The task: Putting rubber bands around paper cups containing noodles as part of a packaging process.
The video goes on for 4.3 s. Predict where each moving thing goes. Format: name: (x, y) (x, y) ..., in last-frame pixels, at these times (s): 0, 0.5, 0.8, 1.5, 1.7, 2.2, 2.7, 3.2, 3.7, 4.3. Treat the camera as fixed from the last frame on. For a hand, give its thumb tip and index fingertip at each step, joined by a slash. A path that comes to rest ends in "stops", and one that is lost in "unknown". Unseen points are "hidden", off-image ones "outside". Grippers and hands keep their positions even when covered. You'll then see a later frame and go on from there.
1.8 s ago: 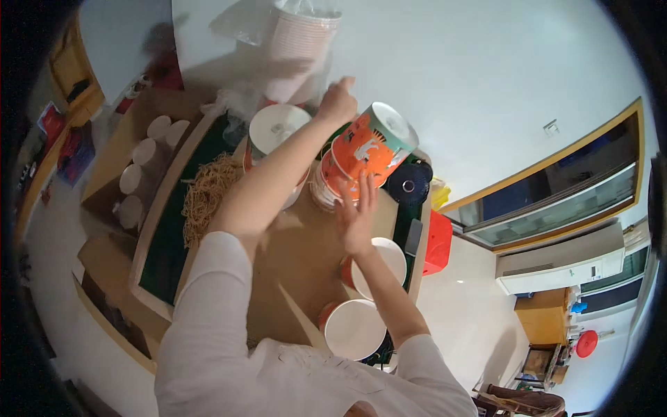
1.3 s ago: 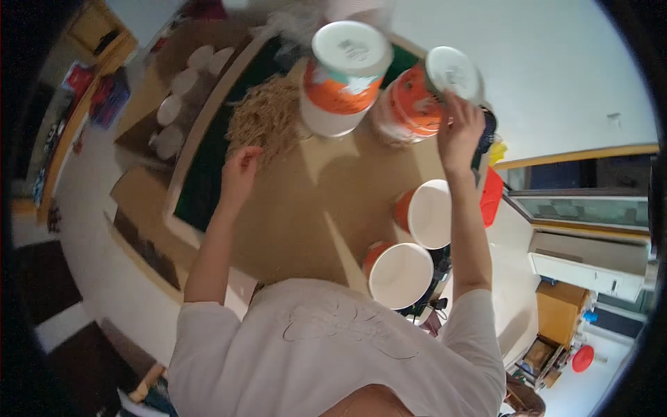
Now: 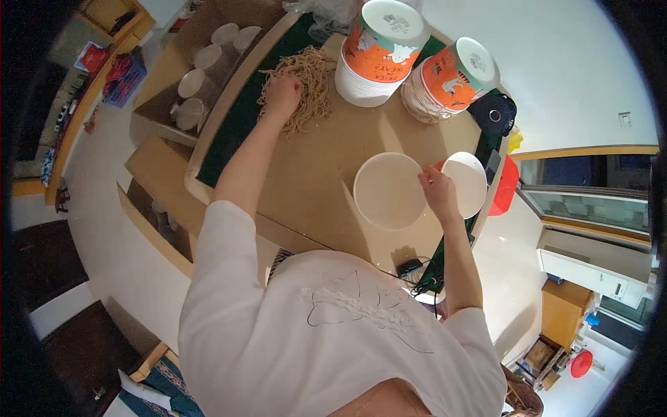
piece of tan twine: hidden hidden hidden (264, 131) (304, 184) (416, 219) (392, 269) (383, 262) (390, 247) (401, 246)
left hand: (298, 89)/(297, 85) (293, 69)/(290, 69) (292, 81)/(287, 81) (261, 135)/(261, 136) (312, 200)/(311, 197) (276, 189)/(275, 185) (387, 263)/(394, 253) (368, 260)/(373, 257) (385, 232)/(382, 232) (397, 222)/(389, 230)
right hand: (423, 177)/(425, 174) (427, 204)/(426, 193) (412, 215)/(408, 204) (337, 216)/(328, 214) (324, 201)/(311, 201) (425, 222)/(418, 228) (403, 269)/(398, 268) (385, 273)/(400, 242) (389, 242)/(390, 241) (404, 233)/(406, 232)

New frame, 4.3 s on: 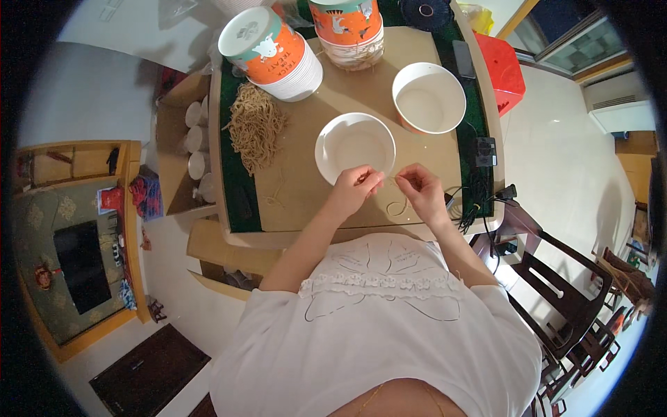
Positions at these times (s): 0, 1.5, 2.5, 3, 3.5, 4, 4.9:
orange and green paper bucket: (355, 149) (336, 157) (342, 160) (337, 161) (339, 164) (340, 164) (344, 179)
piece of tan twine: (400, 194) (360, 163) (366, 165) (395, 192) (393, 185) (387, 180) (378, 187)
left hand: (380, 174)/(380, 185) (351, 170)/(348, 162) (362, 172)/(362, 161) (370, 164)/(372, 157) (362, 162)/(361, 143) (356, 163)/(353, 151) (374, 167)/(378, 173)
right hand: (397, 179)/(398, 177) (363, 174)/(365, 169) (372, 167)/(375, 161) (382, 169)/(383, 162) (385, 164)/(385, 162) (375, 159)/(381, 157) (368, 179)/(364, 176)

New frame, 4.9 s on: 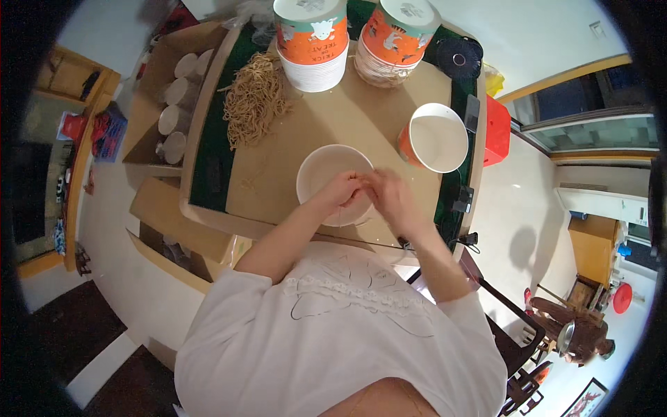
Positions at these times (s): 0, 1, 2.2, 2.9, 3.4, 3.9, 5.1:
orange and green paper bucket: (335, 185) (349, 170) (352, 160) (349, 160) (351, 161) (355, 163) (354, 170)
piece of tan twine: (367, 203) (371, 179) (376, 182) (373, 183) (374, 180) (380, 188) (378, 193)
left hand: (365, 183)/(367, 189) (355, 185)/(353, 178) (375, 189)/(373, 188) (369, 196)/(365, 193) (373, 191)/(370, 189) (376, 200)/(372, 194) (374, 189)/(375, 194)
right hand: (365, 194)/(361, 190) (379, 177)/(380, 173) (380, 175)/(382, 173) (378, 175)/(379, 174) (377, 181)/(377, 179) (380, 189)/(381, 185) (383, 197)/(385, 193)

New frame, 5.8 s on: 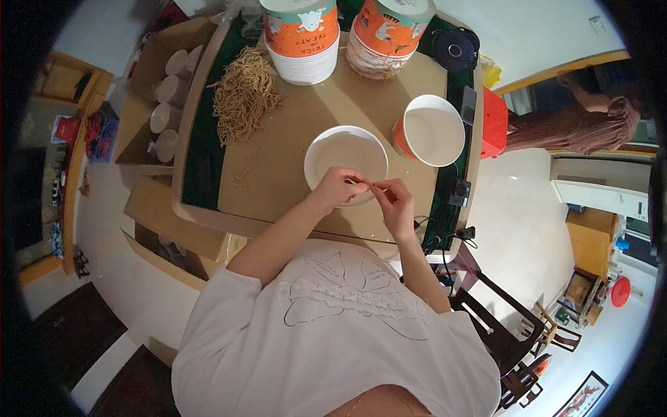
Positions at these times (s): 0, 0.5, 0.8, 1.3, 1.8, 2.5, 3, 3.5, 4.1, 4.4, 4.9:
orange and green paper bucket: (346, 165) (346, 165) (346, 165) (346, 165) (346, 165) (346, 165) (346, 165) (346, 165) (346, 165) (323, 181) (339, 148)
piece of tan twine: (369, 185) (372, 184) (370, 185) (367, 184) (368, 187) (367, 183) (368, 182) (366, 190) (365, 198) (375, 199) (329, 152)
left hand: (366, 187)/(368, 186) (365, 186)/(367, 182) (361, 182)/(361, 181) (361, 183)/(363, 180) (365, 185)/(367, 188) (360, 178)/(359, 182) (362, 180)/(360, 178) (361, 193)/(355, 191) (363, 218)/(357, 220) (371, 215)/(370, 217) (321, 176)/(329, 182)
right hand: (375, 191)/(375, 186) (375, 188)/(377, 186) (371, 189)/(376, 179) (374, 188)/(376, 185) (375, 188)/(376, 185) (376, 188)/(378, 185) (375, 188)/(377, 186) (372, 194)/(374, 190) (371, 199)/(371, 195) (365, 178)/(367, 172) (360, 153)/(352, 140)

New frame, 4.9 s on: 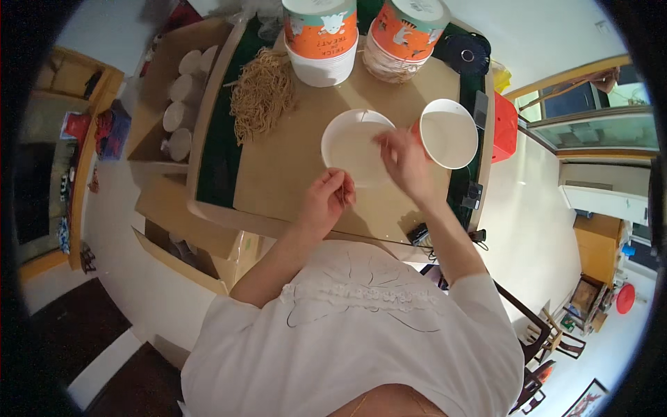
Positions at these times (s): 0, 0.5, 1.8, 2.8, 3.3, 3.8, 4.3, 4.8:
orange and green paper bucket: (359, 147) (363, 148) (356, 155) (361, 145) (356, 155) (359, 158) (359, 163) (349, 171)
piece of tan twine: (349, 151) (351, 167) (362, 168) (369, 165) (372, 177) (366, 172) (373, 172) (350, 154)
left hand: (341, 174)/(348, 181) (343, 198)/(349, 197) (365, 195)/(377, 181) (376, 172)/(382, 160) (379, 180)/(385, 174) (380, 177)/(377, 175) (365, 174)/(365, 172) (324, 158)/(324, 156)
right hand: (378, 153)/(370, 141) (378, 199)/(371, 196) (375, 225)/(373, 225) (386, 169)/(382, 169) (389, 179)/(384, 180) (388, 180)/(389, 174) (391, 172)/(390, 171) (382, 168)/(382, 163)

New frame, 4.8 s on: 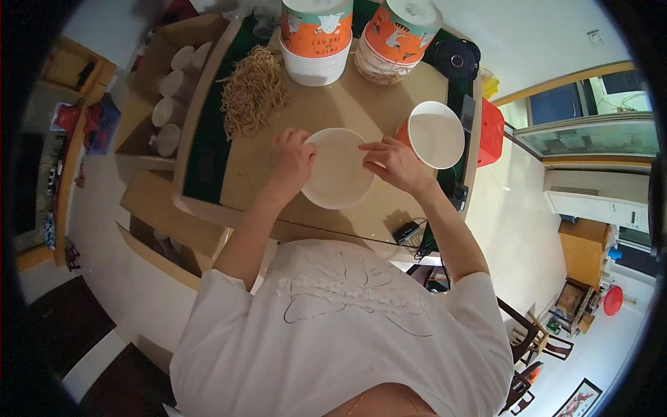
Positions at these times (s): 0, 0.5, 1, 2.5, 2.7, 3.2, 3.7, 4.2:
orange and green paper bucket: (337, 168) (344, 156) (353, 160) (359, 171) (358, 170) stops
piece of tan twine: (339, 151) (356, 160) (355, 162) (362, 164) (358, 167) (344, 176) (343, 171) (345, 171)
left hand: (313, 155)/(313, 153) (364, 185)/(373, 160) (369, 193)/(364, 183) (387, 192)/(380, 180) (379, 194)/(373, 190) (383, 198)/(378, 194) (378, 199)/(374, 196) (372, 200)/(373, 198)
right hand: (370, 166)/(370, 161) (370, 177)/(368, 174) (379, 181)/(378, 178) (389, 185)/(389, 181) (387, 187)/(388, 183) (386, 190)/(385, 187) (386, 190)/(386, 188) (395, 182)/(394, 174)

